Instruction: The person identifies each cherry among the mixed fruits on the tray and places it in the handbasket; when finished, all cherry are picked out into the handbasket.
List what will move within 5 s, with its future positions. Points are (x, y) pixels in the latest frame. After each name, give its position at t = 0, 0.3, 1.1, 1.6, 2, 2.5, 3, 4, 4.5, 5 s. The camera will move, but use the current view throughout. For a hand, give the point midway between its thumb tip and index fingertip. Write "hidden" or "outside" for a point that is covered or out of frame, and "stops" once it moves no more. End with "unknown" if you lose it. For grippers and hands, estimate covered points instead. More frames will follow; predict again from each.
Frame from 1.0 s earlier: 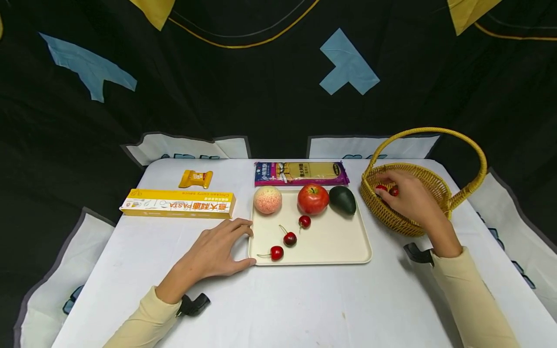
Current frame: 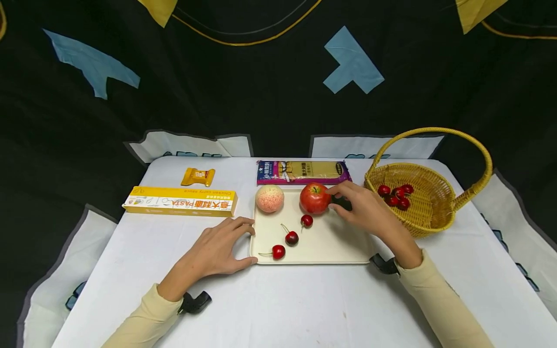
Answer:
red cherry: (306, 220) (306, 220) (306, 222) (306, 230) (307, 227) (324, 218) (352, 208) (395, 198) stops
right hand: (323, 201) (312, 210) (298, 228) (298, 233) (300, 231) (317, 222) (345, 211) (386, 198) stops

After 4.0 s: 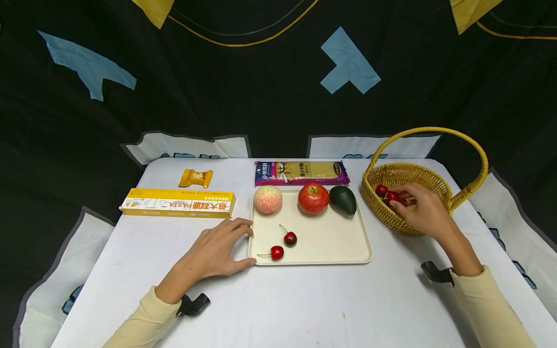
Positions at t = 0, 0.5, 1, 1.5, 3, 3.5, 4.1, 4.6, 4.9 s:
right hand: (384, 197) (388, 198) (387, 199) (389, 201) (384, 190) (360, 185) (323, 205) (298, 228) (288, 241)

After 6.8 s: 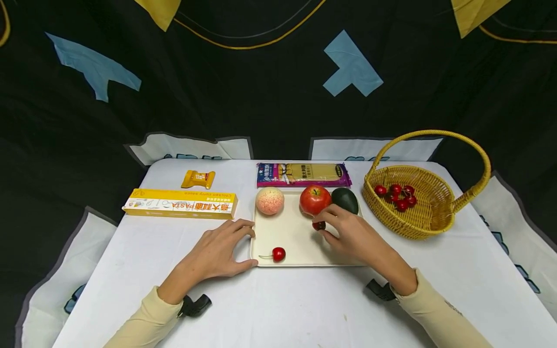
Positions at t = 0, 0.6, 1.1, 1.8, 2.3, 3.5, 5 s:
dark red cherry: (319, 225) (357, 205) (388, 195) (397, 200) (393, 201) hidden (392, 202)
right hand: (309, 229) (350, 208) (383, 198) (391, 202) (385, 203) (374, 193) (269, 247)

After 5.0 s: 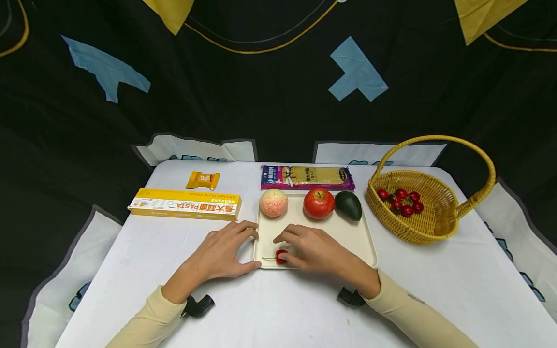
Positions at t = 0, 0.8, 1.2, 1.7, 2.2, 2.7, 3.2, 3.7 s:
bright red cherry: (281, 256) (282, 257) (283, 257) (290, 247) (331, 222) (366, 209) (392, 205) (402, 208)
right hand: (272, 249) (273, 259) (275, 259) (282, 250) (322, 225) (356, 211) (383, 205) (394, 209)

